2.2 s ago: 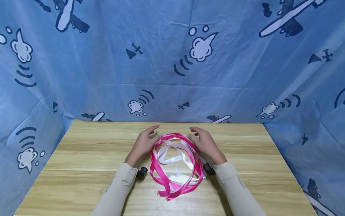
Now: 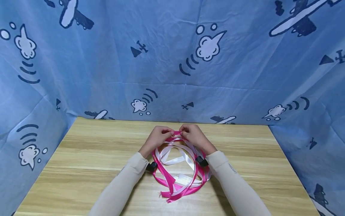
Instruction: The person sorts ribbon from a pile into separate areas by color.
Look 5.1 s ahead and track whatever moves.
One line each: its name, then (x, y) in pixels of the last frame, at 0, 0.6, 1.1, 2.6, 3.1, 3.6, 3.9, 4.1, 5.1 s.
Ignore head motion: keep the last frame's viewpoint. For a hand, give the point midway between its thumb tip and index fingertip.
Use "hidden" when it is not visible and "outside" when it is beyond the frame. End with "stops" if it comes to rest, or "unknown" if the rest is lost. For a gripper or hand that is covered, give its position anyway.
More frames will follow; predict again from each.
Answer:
pink satin ribbon: (177, 133) (177, 132) (178, 129) (174, 127) (172, 128) (170, 128) (169, 129) (168, 128) (165, 127)
left hand: (180, 133) (178, 131) (173, 128) (142, 126) (134, 126) (126, 127) (122, 126) (119, 126) (99, 124)
right hand: (186, 133) (188, 131) (195, 129) (218, 126) (220, 127) (222, 127) (224, 126) (225, 126) (242, 128)

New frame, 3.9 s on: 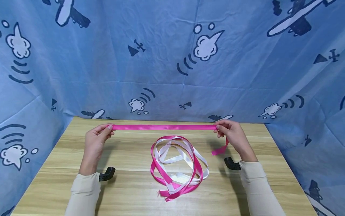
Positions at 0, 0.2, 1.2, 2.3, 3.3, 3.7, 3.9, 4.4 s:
pink satin ribbon: (167, 127) (166, 126) (163, 126) (164, 129) (170, 124) (172, 120) stops
left hand: (119, 125) (116, 125) (97, 123) (93, 126) (105, 120) (112, 117) (114, 115) (118, 117)
right hand: (221, 125) (222, 125) (239, 127) (248, 128) (245, 123) (243, 120) (240, 119) (237, 122)

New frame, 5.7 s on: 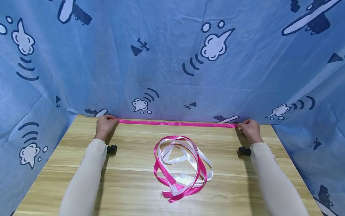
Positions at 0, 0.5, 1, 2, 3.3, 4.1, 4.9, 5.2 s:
left hand: (123, 120) (124, 121) (138, 128) (170, 132) (179, 139) (177, 134) (167, 132) (162, 131)
right hand: (246, 126) (248, 125) (228, 129) (198, 136) (190, 138) (193, 136) (199, 133) (205, 130)

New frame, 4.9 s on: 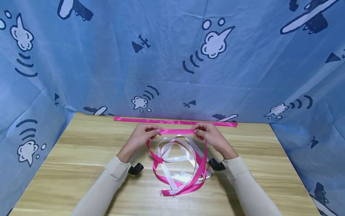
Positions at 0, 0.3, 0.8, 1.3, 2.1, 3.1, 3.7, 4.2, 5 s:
pink satin ribbon: (177, 132) (177, 130) (176, 126) (173, 125) (171, 125) (166, 124) (165, 123) (166, 122) (170, 122)
left hand: (167, 130) (161, 129) (152, 126) (142, 124) (126, 123) (104, 120) (97, 118) (99, 116) (107, 115)
right hand: (199, 131) (204, 128) (211, 124) (217, 123) (224, 122) (236, 124) (244, 125) stops

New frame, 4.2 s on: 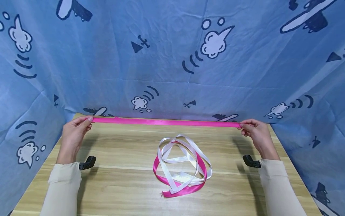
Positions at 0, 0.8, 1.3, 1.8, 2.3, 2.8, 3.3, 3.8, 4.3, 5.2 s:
pink satin ribbon: (166, 122) (170, 122) (174, 126) stops
left hand: (99, 117) (107, 116) (114, 122) (116, 124) (116, 124) (118, 123) (115, 123) (114, 123) (134, 124) (173, 138)
right hand: (245, 123) (246, 122) (246, 127) (246, 128) (244, 128) (245, 129) (246, 129) (250, 125) (239, 125) (196, 139)

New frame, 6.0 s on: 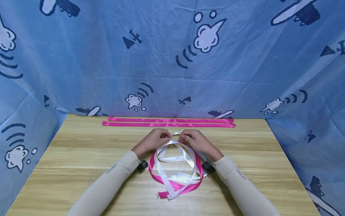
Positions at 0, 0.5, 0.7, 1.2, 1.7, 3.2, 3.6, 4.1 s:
pink satin ribbon: (172, 142) (175, 142) (175, 142) (175, 139) (176, 139) (177, 131) (176, 130) (173, 128)
left hand: (177, 140) (177, 142) (177, 142) (179, 140) (176, 139) (150, 130) (140, 128) (127, 127)
right hand: (186, 139) (185, 143) (185, 142) (185, 140) (188, 138) (216, 129) (223, 127) (230, 127)

